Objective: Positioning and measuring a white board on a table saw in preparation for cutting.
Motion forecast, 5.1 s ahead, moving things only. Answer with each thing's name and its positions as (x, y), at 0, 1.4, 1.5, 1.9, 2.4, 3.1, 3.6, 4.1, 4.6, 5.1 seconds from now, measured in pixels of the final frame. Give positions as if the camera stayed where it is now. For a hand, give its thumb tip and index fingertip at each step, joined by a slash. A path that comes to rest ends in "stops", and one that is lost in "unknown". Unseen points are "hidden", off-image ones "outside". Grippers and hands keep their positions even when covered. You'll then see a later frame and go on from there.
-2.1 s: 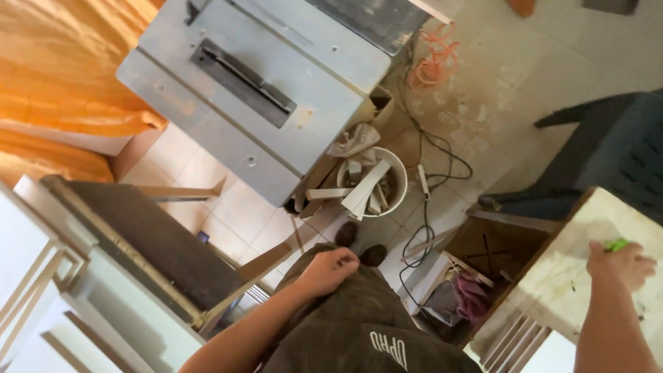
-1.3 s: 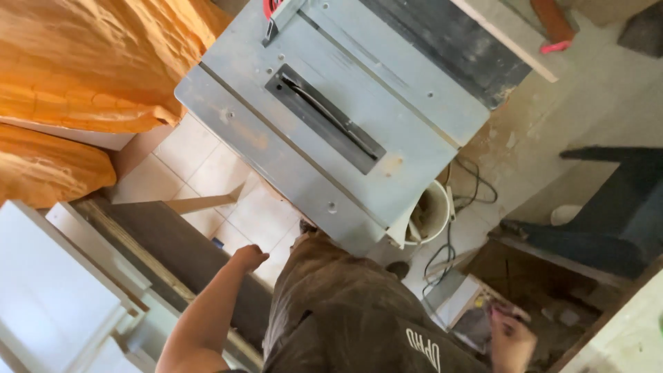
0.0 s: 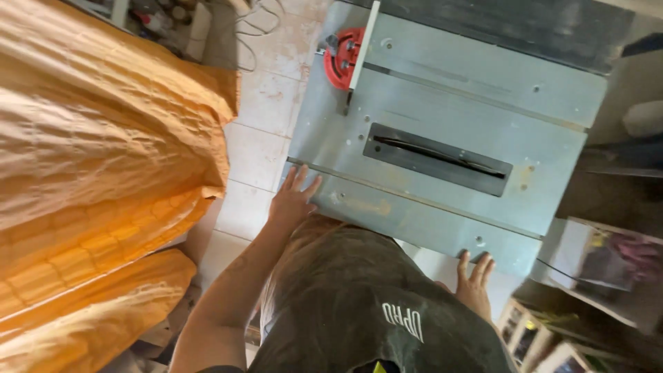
white rectangular board: hidden outside outside outside outside outside outside outside (317, 15) (398, 31)
red miter gauge: (345, 58) (345, 58) (345, 58) (345, 58) (345, 58) (345, 58) (345, 58) (345, 58) (340, 67) (335, 75)
left hand: (316, 216)/(318, 182) outside outside outside outside outside outside outside outside outside
right hand: (437, 285)/(467, 255) (290, 234)/(297, 228) (285, 192)/(283, 202) outside outside outside outside outside (247, 86)/(262, 85) (299, 60)/(320, 80)

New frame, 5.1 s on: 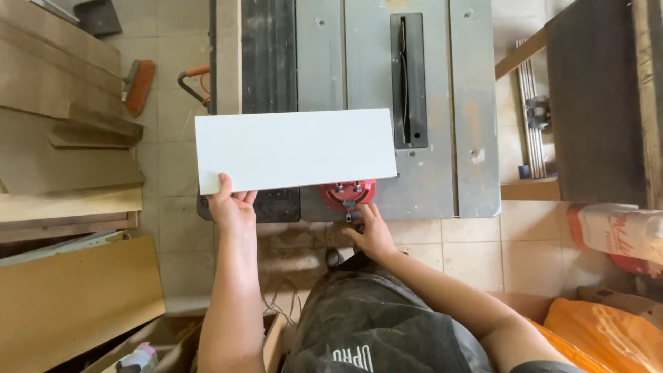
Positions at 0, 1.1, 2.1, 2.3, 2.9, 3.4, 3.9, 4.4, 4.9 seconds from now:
white rectangular board: (296, 150) (330, 171) (326, 169) (323, 168) (323, 160) stops
red miter gauge: (349, 194) (351, 218) (354, 220) (352, 219) (350, 210) (354, 208) (356, 205) (343, 207) (351, 207)
left hand: (218, 169)/(210, 172) (262, 185)/(261, 195) (348, 212)/(343, 184) (346, 215)/(341, 185) (332, 212)/(339, 178) (320, 198)/(340, 174) (321, 197)/(339, 173) (328, 195)/(340, 173) (332, 199)/(343, 171)
right hand: (341, 232)/(352, 209) (348, 242)/(349, 225) (359, 229)/(357, 216) (360, 229)/(356, 218) (359, 222)/(358, 210) (360, 222)/(359, 213) (360, 223)/(362, 223) (341, 223)/(344, 184) (355, 219)/(397, 181)

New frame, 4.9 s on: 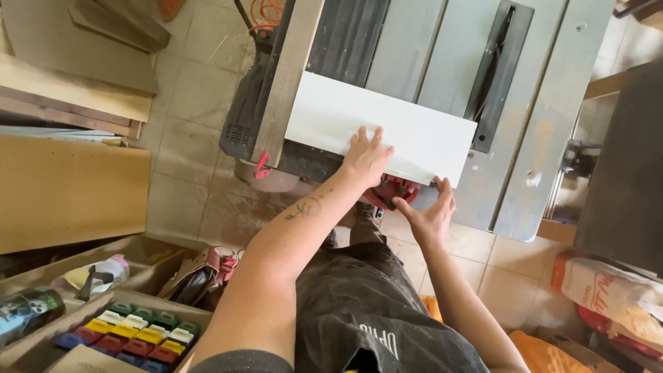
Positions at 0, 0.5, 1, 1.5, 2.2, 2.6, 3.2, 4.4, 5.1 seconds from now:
white rectangular board: (380, 128) (380, 130) (375, 129) (376, 125) (382, 116) (383, 116) (385, 101) (400, 57) (403, 30)
red miter gauge: (394, 191) (396, 191) (386, 193) (381, 187) (388, 178) (392, 176) (394, 162) (407, 122) (414, 95)
left hand: (371, 175)/(391, 152) (380, 170)/(399, 155) (375, 162)/(394, 154) (368, 165)/(394, 149) (371, 158)/(396, 139) (374, 160)/(397, 137) (374, 146)/(401, 123) (392, 105)/(417, 80) (396, 83)/(422, 56)
right hand: (391, 204)/(445, 179) (394, 205)/(454, 175) (386, 209)/(387, 198) (383, 204)/(380, 197) (381, 196)/(374, 210) (373, 205)/(396, 183) (371, 196)/(400, 171) (371, 158)/(412, 132) (406, 160)/(412, 136)

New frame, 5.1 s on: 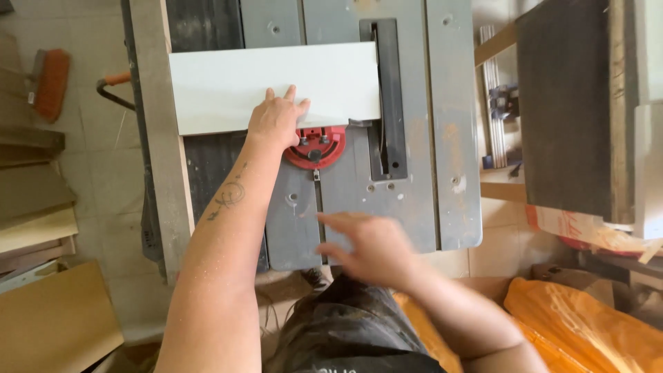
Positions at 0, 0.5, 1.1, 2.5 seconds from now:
white rectangular board: (276, 88) (270, 43) (265, 16) (644, 29)
red miter gauge: (315, 145) (312, 102) (309, 77) (333, 188)
left hand: (291, 141)/(307, 103) (284, 93)/(302, 65) (268, 59)/(302, 35) (327, 193)/(326, 196)
right hand: (316, 249)/(316, 213) outside outside outside

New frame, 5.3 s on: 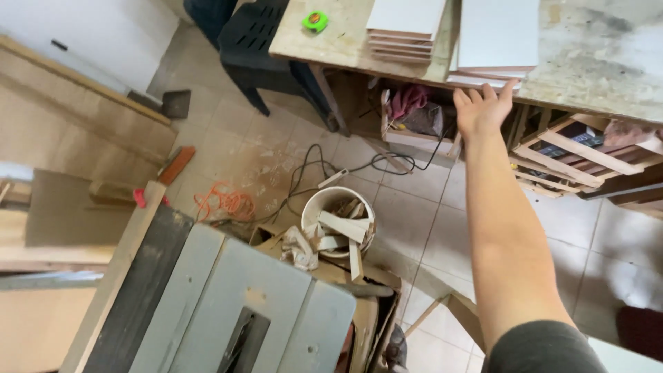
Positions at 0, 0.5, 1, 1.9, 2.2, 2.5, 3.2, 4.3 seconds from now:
right hand: (516, 77)/(484, 87) (430, 330)/(431, 326) outside outside outside outside outside outside

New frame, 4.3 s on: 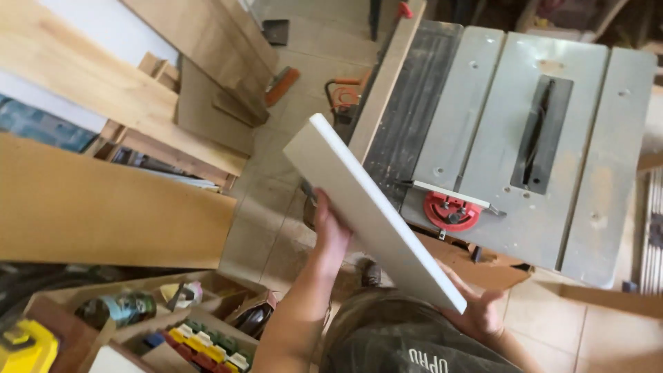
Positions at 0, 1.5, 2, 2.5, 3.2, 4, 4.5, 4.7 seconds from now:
white rectangular board: (373, 212) (378, 155) (379, 169) (448, 165) (450, 163) (442, 171) (438, 181) (440, 181)
red miter gauge: (452, 210) (452, 210) (452, 214) (457, 211) (457, 211) (452, 216) (450, 225) (446, 234)
left hand: (316, 190)/(336, 179) (357, 156)/(355, 155) (365, 141)/(367, 136) (486, 124)/(458, 135) (468, 165)/(452, 132) (474, 146)/(446, 150) (472, 164)/(446, 160) (460, 170)/(446, 158)
right hand: (505, 290)/(431, 262) (444, 232)/(444, 227) (439, 232)/(464, 212) (481, 212)/(473, 222) (483, 195)/(481, 196) (434, 240)/(437, 230) (437, 252)/(440, 238) (450, 260)/(460, 257)

